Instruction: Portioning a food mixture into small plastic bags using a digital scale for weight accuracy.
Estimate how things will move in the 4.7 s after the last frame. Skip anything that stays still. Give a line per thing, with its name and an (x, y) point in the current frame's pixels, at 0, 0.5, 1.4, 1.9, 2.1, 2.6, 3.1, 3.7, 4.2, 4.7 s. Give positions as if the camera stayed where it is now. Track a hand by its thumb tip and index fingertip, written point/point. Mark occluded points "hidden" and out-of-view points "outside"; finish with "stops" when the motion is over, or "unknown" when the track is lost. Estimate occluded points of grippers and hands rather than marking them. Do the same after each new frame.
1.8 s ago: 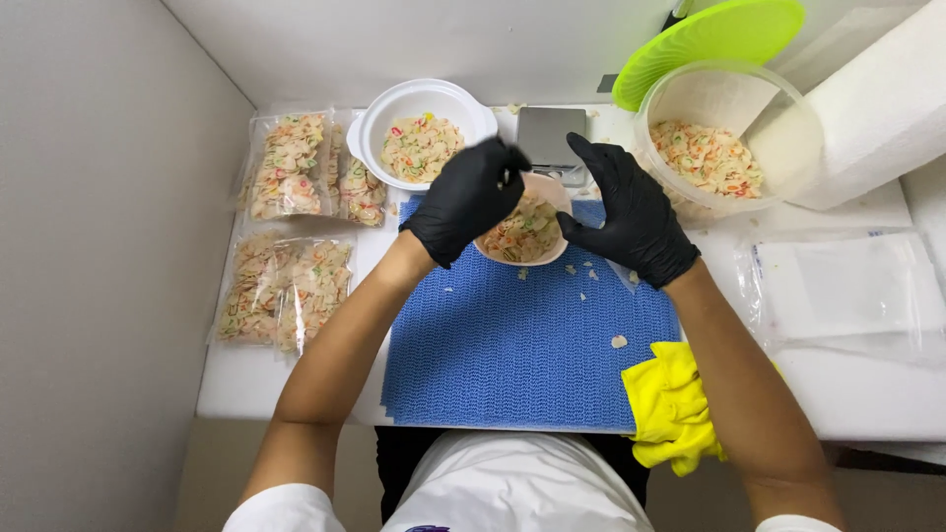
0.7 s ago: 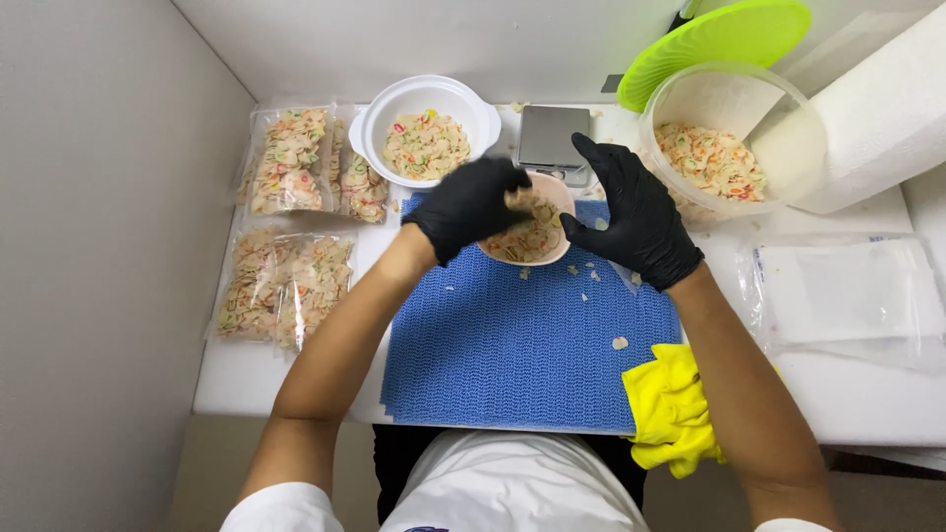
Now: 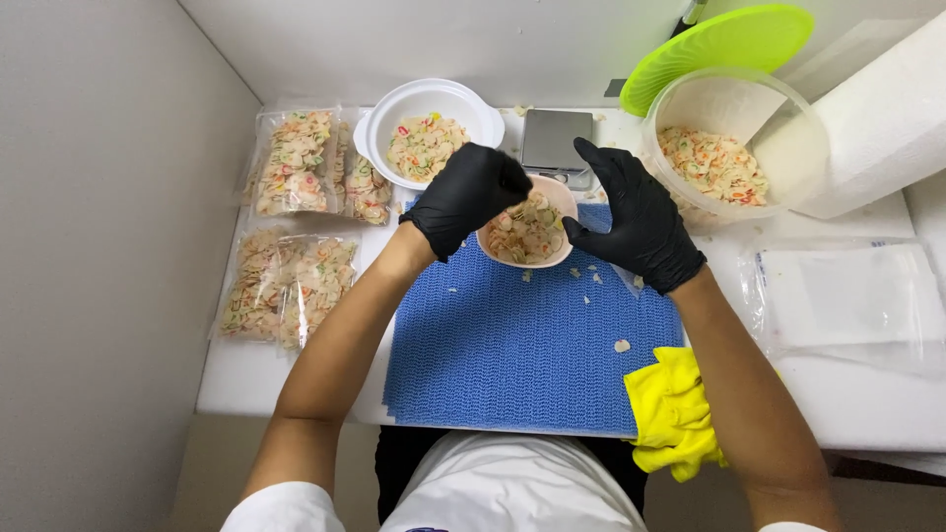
small clear plastic bag: (606, 225) (617, 221) (587, 221) (598, 197) (590, 202) stops
left hand: (530, 193)/(529, 182) (537, 143)/(534, 105) (475, 200)/(466, 176) (481, 206)/(480, 200) (484, 210)/(482, 202) (530, 243)/(530, 226) (540, 175)/(544, 162) (546, 228)/(546, 208) (549, 166)/(554, 156) (538, 231)/(542, 214)
right hand: (559, 217)/(576, 140) (562, 210)/(603, 118) (540, 219)/(576, 119) (581, 215)/(612, 126) (561, 224)/(599, 119) (556, 222)/(571, 143) (559, 214)/(575, 141) stops

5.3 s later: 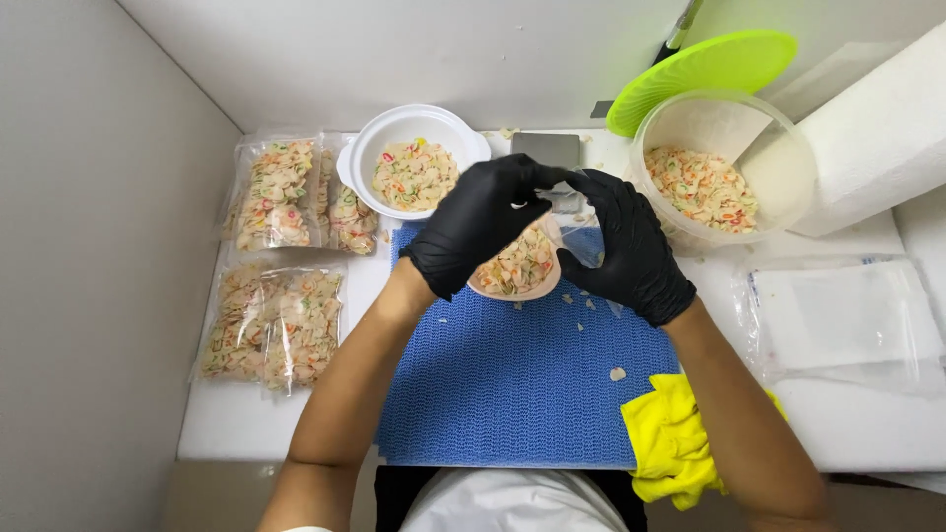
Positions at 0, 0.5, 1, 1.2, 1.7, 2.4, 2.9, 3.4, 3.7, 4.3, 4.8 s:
left hand: (551, 205)/(567, 184) (533, 253)/(536, 242) (512, 221)/(517, 205) (551, 200)/(549, 172) (514, 263)/(509, 234) (553, 207)/(558, 197) (520, 234)/(516, 211) (547, 207)/(558, 190) (532, 262)/(537, 243) (557, 211)/(564, 192) (519, 268)/(519, 242)

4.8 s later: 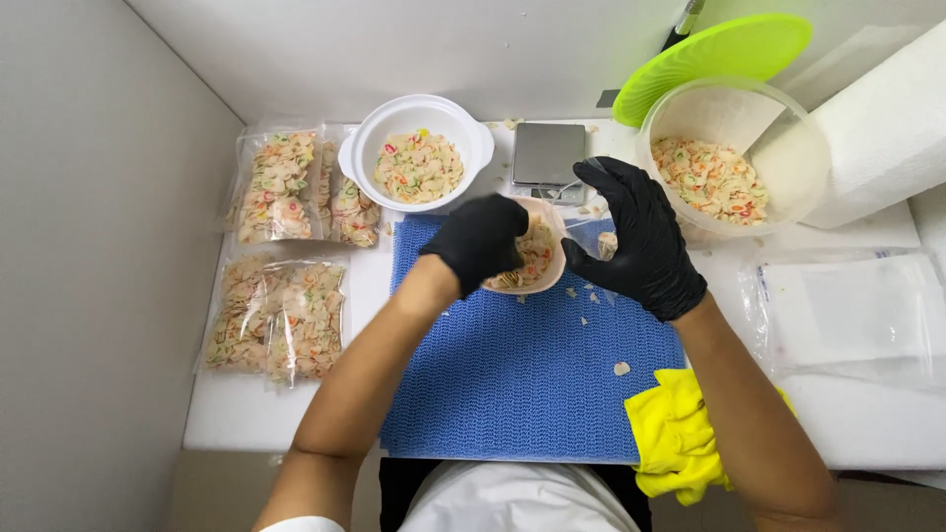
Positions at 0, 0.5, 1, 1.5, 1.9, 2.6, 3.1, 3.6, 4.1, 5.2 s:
small clear plastic bag: (587, 228) (585, 226) (588, 225) (587, 226) (587, 231) (592, 248) (587, 242) (587, 241) stops
left hand: (522, 260)/(522, 233) (533, 189)/(536, 173) (528, 260)/(526, 225) (519, 210)/(522, 200) (568, 206)/(572, 184) (519, 217)/(524, 197) (525, 251)/(522, 242) (541, 206)/(546, 191) (531, 246)/(530, 237) (546, 242)/(533, 221)

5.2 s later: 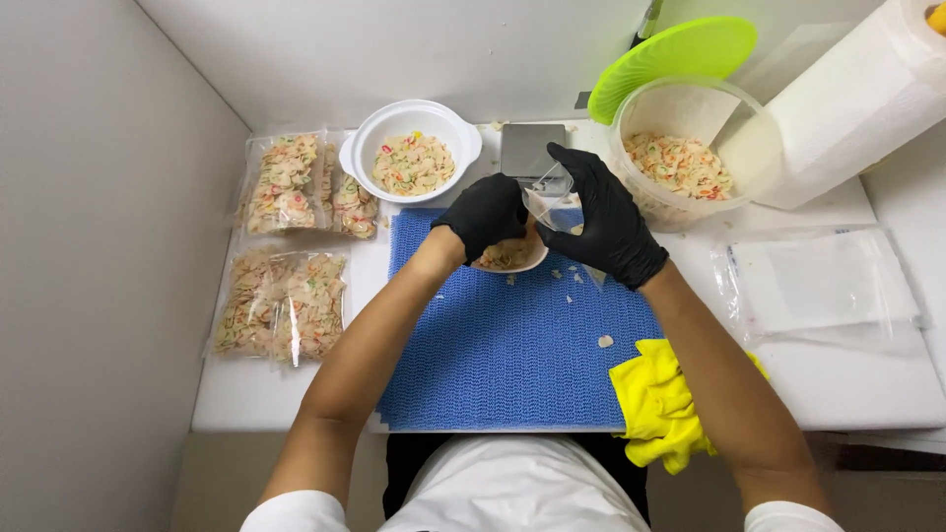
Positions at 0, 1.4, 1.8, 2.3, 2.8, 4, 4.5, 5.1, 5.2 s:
left hand: (534, 232)/(522, 214) (530, 170)/(527, 160) (517, 243)/(513, 220) (517, 220)/(514, 208) (499, 191)/(495, 183) (501, 214)/(500, 208) (514, 199)/(511, 193) (504, 200)/(500, 189) (508, 181)/(498, 170)

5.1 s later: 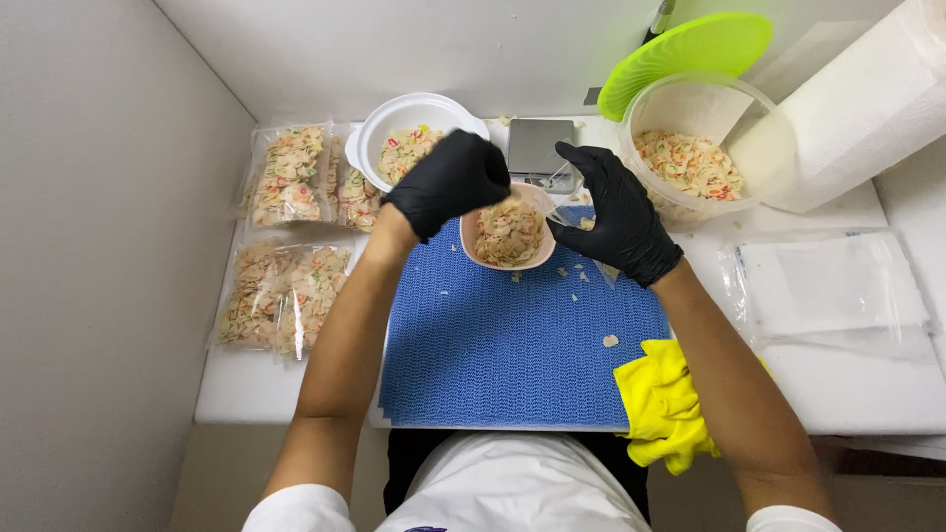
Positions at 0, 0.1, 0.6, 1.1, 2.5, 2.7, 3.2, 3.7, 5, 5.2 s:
left hand: (510, 195)/(506, 185) (514, 177)/(505, 166) (526, 247)/(518, 218) (508, 184)/(506, 176) (516, 200)/(510, 185) (512, 202)/(511, 190) (535, 173)/(533, 159) (533, 231)/(525, 211) (525, 232)/(527, 214) (517, 224)/(522, 217)

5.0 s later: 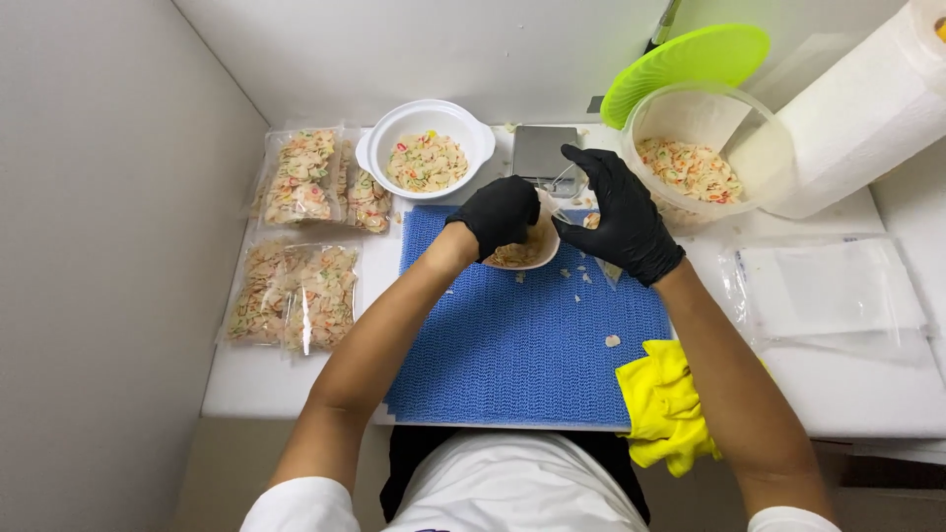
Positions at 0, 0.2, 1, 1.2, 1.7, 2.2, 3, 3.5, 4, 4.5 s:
left hand: (529, 234)/(531, 217) (521, 225)/(527, 219) (512, 230)/(508, 215) (513, 216)/(513, 212) (536, 175)/(545, 163) (527, 242)/(524, 231) (523, 159)/(520, 147) (536, 226)/(524, 219) (532, 165)/(530, 152) (519, 216)/(513, 212)

